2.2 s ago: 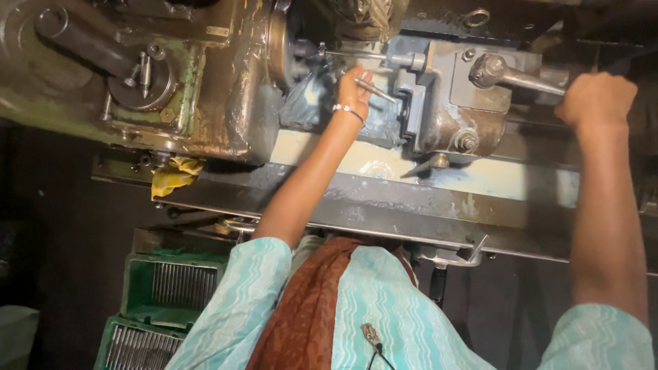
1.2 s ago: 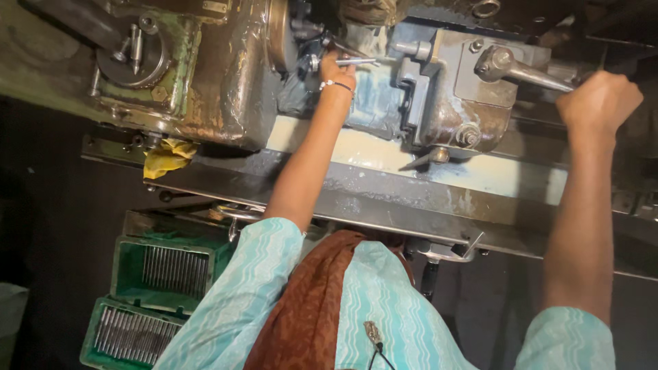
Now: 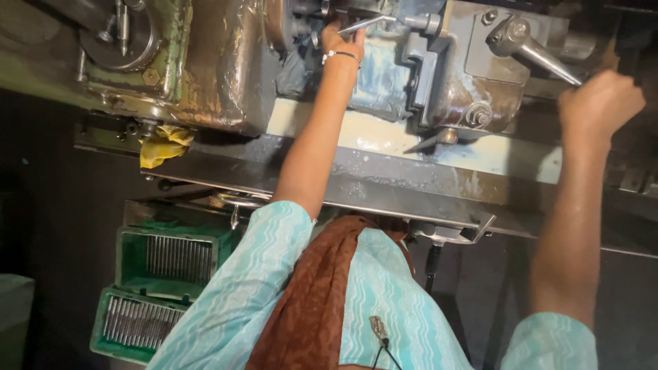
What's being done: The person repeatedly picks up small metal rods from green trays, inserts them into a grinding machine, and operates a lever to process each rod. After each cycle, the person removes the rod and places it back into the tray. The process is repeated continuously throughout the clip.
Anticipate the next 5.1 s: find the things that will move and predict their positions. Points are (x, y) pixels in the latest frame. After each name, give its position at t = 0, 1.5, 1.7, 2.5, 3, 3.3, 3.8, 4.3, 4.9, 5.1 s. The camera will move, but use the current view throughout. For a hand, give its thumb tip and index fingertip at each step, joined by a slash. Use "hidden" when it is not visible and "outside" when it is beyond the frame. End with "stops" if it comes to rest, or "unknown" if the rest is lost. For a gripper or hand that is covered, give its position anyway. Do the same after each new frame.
small steel rod: hidden (338, 55) (335, 56) (235, 251) (198, 291) (187, 315) (209, 281) (222, 261) (214, 259) hidden
small steel rod: (360, 26) (352, 13) (352, 13) (352, 13) hidden hidden hidden hidden hidden hidden
round steel clamp collar: hidden (298, 49) (301, 32) (228, 254) (188, 299) (210, 332) (212, 268) hidden hidden hidden
round steel clamp collar: (316, 39) (311, 14) hidden hidden hidden hidden hidden hidden hidden hidden
left hand: (349, 17)/(339, 13) (306, 27)/(319, 30) (312, 21)/(321, 24) (247, 246)/(237, 239) (208, 276)/(205, 277) (227, 308)/(217, 314) (221, 260)/(231, 260) (238, 259)/(221, 254) (222, 266)/(211, 256) (215, 317)/(198, 310)
right hand: (584, 98)/(591, 95) (606, 248)/(621, 241) (465, 233)/(467, 241) (290, 219)/(290, 214) (244, 247)/(241, 253) (251, 269)/(253, 278) (246, 255)/(245, 261) (301, 240)/(305, 231) (354, 259)/(358, 255) (347, 257)/(345, 253)

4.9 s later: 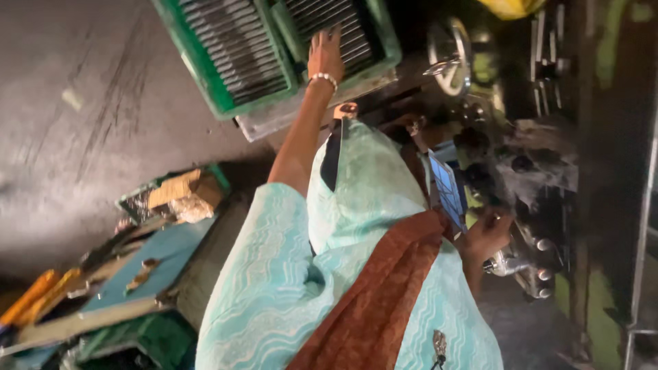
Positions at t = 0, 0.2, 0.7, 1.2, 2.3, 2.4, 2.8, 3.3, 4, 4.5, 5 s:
small steel rod: hidden hidden hidden (296, 64) (494, 168) (508, 171) (488, 190) (470, 208) (593, 233) (631, 269) (611, 248)
round steel clamp collar: hidden hidden hidden hidden (513, 162) (513, 164) (446, 226) (509, 189) (605, 228) (640, 268) (619, 248)
small metal key wrench: hidden hidden hidden hidden (522, 189) (517, 186) (518, 198) (518, 211) (582, 260) (632, 341) (624, 310)
left hand: (331, 49)/(336, 26) (269, 82)/(263, 57) (240, 87)/(219, 62) (302, 72)/(296, 67) (503, 161)/(508, 157) (513, 171)/(519, 153) (447, 239)/(471, 224) (506, 182)/(498, 198) (605, 264)/(596, 233) (629, 301)/(597, 278) (614, 268)/(589, 258)
right hand: (490, 209)/(494, 210) (498, 206)/(499, 202) (484, 200)/(486, 199) (454, 176)/(456, 171) (522, 195)/(529, 192) (525, 198)/(519, 191) (448, 212)/(437, 223) (516, 225)/(524, 223) (578, 259)/(604, 265) (651, 337)/(630, 355) (633, 307)/(622, 314)

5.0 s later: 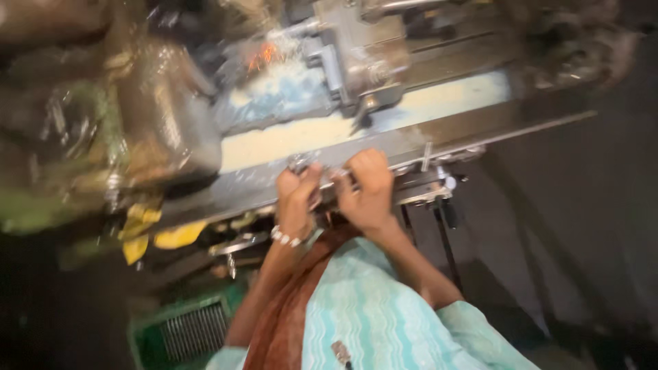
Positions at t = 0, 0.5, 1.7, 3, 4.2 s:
steel lever with black knob: (403, 4) (403, 4) (403, 4) (403, 4) outside
small steel rod: (298, 170) (297, 181) (289, 178) (295, 113) (290, 69)
round steel clamp collar: (298, 163) (292, 173) (273, 171) (277, 78) (273, 42)
small metal key wrench: (335, 174) (323, 182) (310, 182) (434, 13) hidden
left hand: (317, 165)/(318, 175) (301, 175)/(299, 192) (281, 168)/(287, 194) (284, 86)/(290, 84) (283, 38)/(283, 41)
right hand: (330, 169)/(345, 171) (321, 187)/(340, 191) (317, 183)/(333, 185) (437, 20)/(430, 23) outside

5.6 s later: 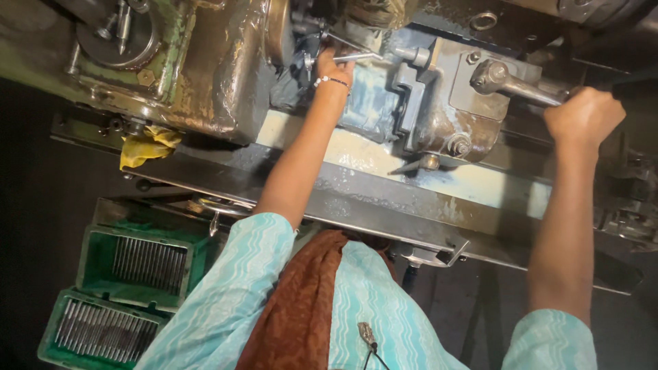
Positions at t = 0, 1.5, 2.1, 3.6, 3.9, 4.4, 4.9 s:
steel lever with black knob: (533, 92) (545, 81) (545, 81) hidden hidden hidden hidden
small steel rod: (350, 43) (324, 90) (193, 242) hidden (195, 265) (165, 271) hidden
small steel rod: (350, 58) (370, 37) (370, 37) hidden hidden hidden hidden
round steel clamp collar: (309, 62) (335, 32) hidden hidden hidden hidden hidden
round steel clamp collar: (323, 33) (327, 54) (195, 237) (220, 257) hidden hidden hidden
small metal key wrench: hidden (611, 268) hidden (215, 269) hidden hidden hidden
left hand: (333, 43)/(332, 37) (336, 64)/(337, 66) (198, 237)/(193, 237) (209, 276)/(229, 283) (193, 262)/(190, 258) (173, 267)/(154, 261) (163, 326)/(137, 333)
right hand: (561, 111)/(572, 108) (607, 271)/(618, 265) (417, 204)/(416, 207) (211, 271)/(211, 263) (291, 234)/(291, 230) (343, 272)/(347, 268) (321, 274)/(319, 270)

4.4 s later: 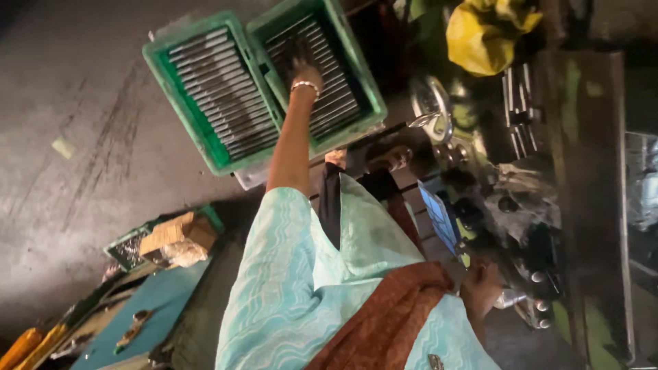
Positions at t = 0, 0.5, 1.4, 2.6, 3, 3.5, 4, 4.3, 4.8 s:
small steel rod: hidden hidden hidden hidden (422, 191) (446, 186) (455, 193) (462, 201) (424, 191)
round steel clamp collar: hidden hidden hidden hidden (459, 170) (460, 179) (461, 187) (461, 198) (454, 228)
small metal key wrench: hidden hidden hidden hidden (481, 190) (480, 197) (471, 204) (472, 211) (485, 210)
left hand: (316, 66)/(308, 37) (271, 108)/(248, 86) (285, 108)/(273, 79) (365, 135)/(365, 129) (457, 163)/(457, 175) (450, 169)/(457, 173) (454, 181)/(466, 187) (467, 209)/(465, 190) (449, 243)/(466, 220)
right hand: (476, 262)/(479, 262) (481, 256)/(482, 252) (468, 254)/(469, 253) (446, 192)/(451, 190) (478, 187)/(484, 183) (481, 198)/(484, 194) (474, 208)/(479, 206) (484, 218)/(471, 213) (448, 221)/(449, 231)

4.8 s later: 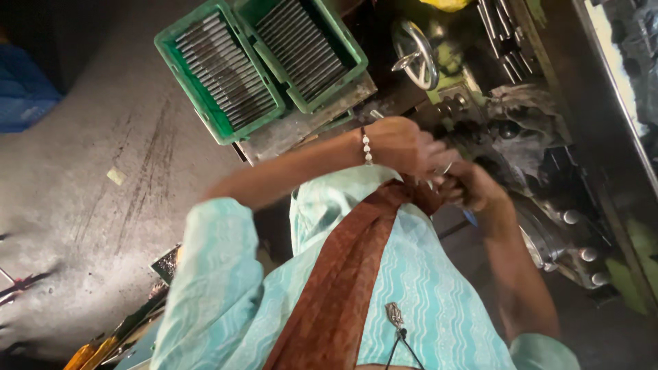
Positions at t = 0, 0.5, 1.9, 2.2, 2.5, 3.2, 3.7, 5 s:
small steel rod: (396, 134) (417, 149) (465, 123) (477, 118) (499, 122) (552, 148) (574, 136) (598, 52)
round steel clamp collar: (442, 169) (449, 108) (476, 114) (488, 108) (512, 116) (570, 144) (593, 135) outside
small metal key wrench: (463, 135) (477, 128) (511, 160) (531, 156) (550, 163) (583, 184) (600, 175) hidden
left hand: (434, 184)/(450, 154) (438, 91)/(428, 127) (490, 140)/(478, 136) (504, 134)/(488, 137) (529, 141)/(522, 138) (586, 174)/(536, 179) (600, 155)/(546, 154) (646, 16)/(639, 13)
right hand: (439, 165)/(442, 176) (475, 128)/(487, 127) (493, 150)/(526, 173) (528, 149)/(533, 175) (551, 161)/(547, 174) (589, 191)/(582, 186) (604, 182)/(588, 184) outside

